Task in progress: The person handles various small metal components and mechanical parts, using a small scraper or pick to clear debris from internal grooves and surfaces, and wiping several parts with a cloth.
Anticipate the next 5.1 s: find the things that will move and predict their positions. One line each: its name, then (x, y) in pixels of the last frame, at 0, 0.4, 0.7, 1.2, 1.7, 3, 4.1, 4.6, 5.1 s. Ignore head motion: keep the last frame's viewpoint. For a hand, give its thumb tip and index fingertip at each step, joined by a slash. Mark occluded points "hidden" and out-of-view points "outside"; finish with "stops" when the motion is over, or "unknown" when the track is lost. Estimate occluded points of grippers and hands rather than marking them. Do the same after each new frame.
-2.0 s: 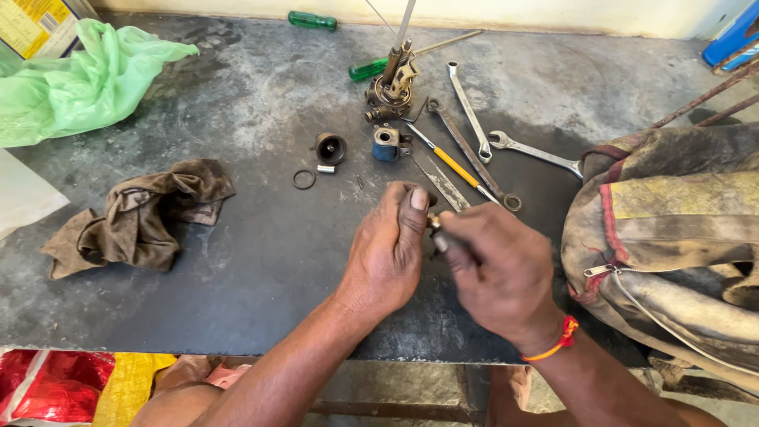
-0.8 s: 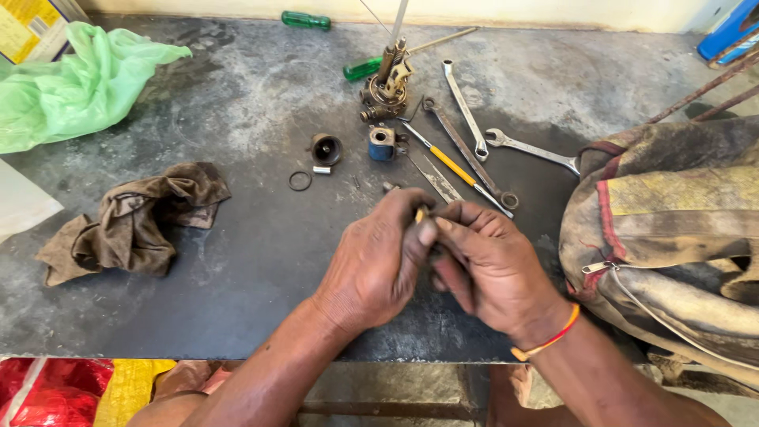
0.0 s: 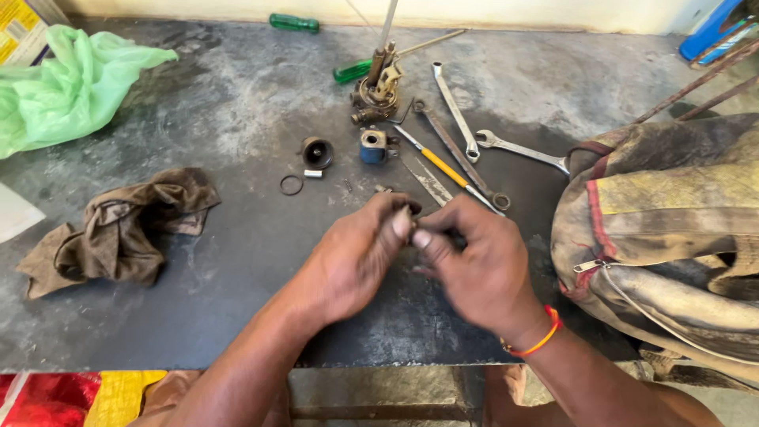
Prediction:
brass flanged tube fitting: (409, 221) (409, 216) (409, 212) (410, 223) (408, 209) (403, 208) (398, 215) (363, 179) (382, 188)
dark red piece of emery cloth: (446, 242) (440, 267) (440, 265) (448, 253) (457, 240) (448, 236) (432, 258) (478, 222) (460, 207)
left hand: (408, 217)/(409, 201) (409, 227)/(407, 202) (416, 225)/(409, 195) (407, 210)/(393, 244) (408, 221)/(415, 184) (403, 220)/(411, 217) (405, 241)/(399, 197) (348, 202)/(357, 154) (366, 194)/(376, 160)
right hand: (427, 231)/(431, 227) (420, 219)/(418, 222) (422, 218)/(421, 215) (425, 238)/(431, 227) (422, 232)/(432, 225) (425, 226)/(430, 221) (418, 221)/(420, 220) (487, 180)/(479, 179) (455, 211)/(447, 188)

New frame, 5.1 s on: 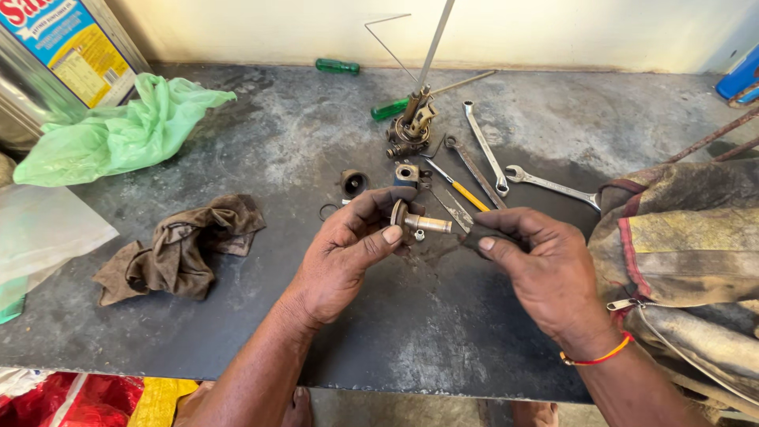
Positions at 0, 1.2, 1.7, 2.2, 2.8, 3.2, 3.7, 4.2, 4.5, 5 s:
brass flanged tube fitting: (415, 221) (431, 243) (421, 232) (422, 232) (427, 250) (433, 256) (451, 268) (444, 264) (453, 276) (453, 266)
dark red piece of emery cloth: (489, 241) (474, 265) (464, 253) (446, 270) (444, 261) (445, 278) (468, 309) (454, 304) (463, 319) (458, 321)
left hand: (400, 227)/(410, 194) (426, 251)/(429, 219) (413, 229)/(423, 215) (417, 243)/(427, 208) (420, 217)/(414, 238) (424, 244)/(425, 227) (439, 248)/(433, 239) (441, 240)/(435, 234) (449, 252)/(443, 237) (448, 248)/(446, 233)
right hand: (484, 244)/(477, 222) (479, 230)/(466, 227) (448, 258)/(452, 232) (447, 248)/(433, 247) (446, 268)/(456, 258) (456, 255)/(450, 269) (459, 254)/(445, 281) (451, 250)/(453, 272) (453, 261)/(437, 276) (448, 260)/(427, 282)

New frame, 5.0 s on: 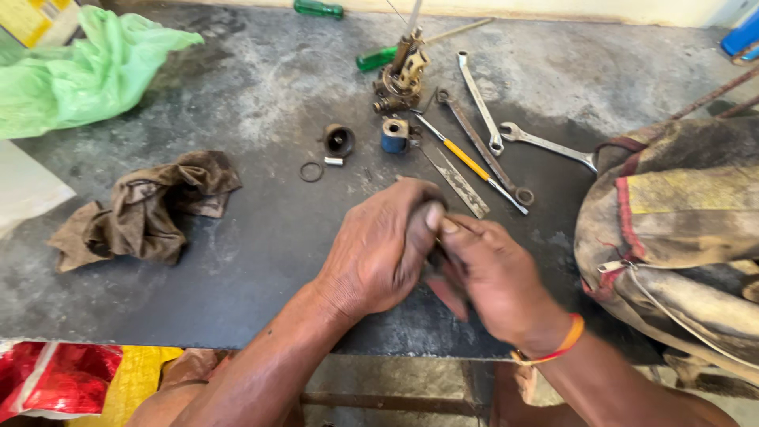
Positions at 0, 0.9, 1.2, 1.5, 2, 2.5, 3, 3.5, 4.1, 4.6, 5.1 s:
brass flanged tube fitting: (444, 228) (444, 232) (444, 233) (416, 196) (408, 176) (387, 182) (432, 210) (413, 207) (396, 172) (395, 186) (389, 187)
dark red piece of emery cloth: (447, 285) (455, 279) (458, 277) (463, 213) (482, 206) (490, 203) (501, 219) (469, 220) (447, 184) (459, 190) (448, 191)
left hand: (439, 207)/(436, 192) (427, 190)/(410, 204) (440, 228)/(442, 189) (396, 179)/(415, 162) (373, 169)/(402, 149) (383, 188)/(401, 176) (442, 211)/(445, 211) (446, 211)/(446, 217) (421, 172)/(430, 181) (425, 186)/(424, 193) (429, 191)/(427, 190)
right hand: (438, 222)/(415, 245) (422, 223)/(436, 214) (448, 199)/(431, 223) (473, 181)/(453, 206) (519, 155)/(502, 183) (513, 182)/(493, 176) (506, 206)/(509, 199) (483, 213)/(476, 200) (478, 174)/(473, 165) (480, 179)/(472, 173) (470, 179)/(467, 176)

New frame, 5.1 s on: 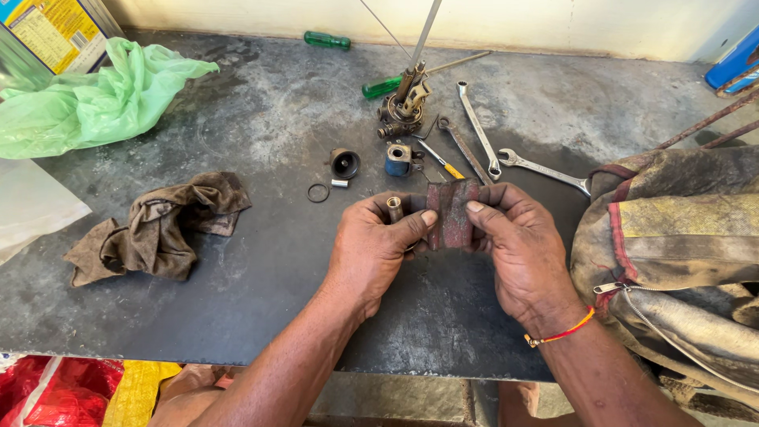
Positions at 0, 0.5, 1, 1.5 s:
brass flanged tube fitting: (395, 210) (394, 215) (404, 204) (422, 257)
dark red piece of emery cloth: (452, 215) (443, 222) (474, 219) (473, 234)
left hand: (433, 214)/(431, 213) (440, 221)/(436, 216) (430, 223)/(429, 206) (425, 273)/(430, 247)
right hand: (473, 204)/(470, 201) (461, 210)/(458, 203) (476, 202)/(465, 197) (455, 236)/(454, 233)

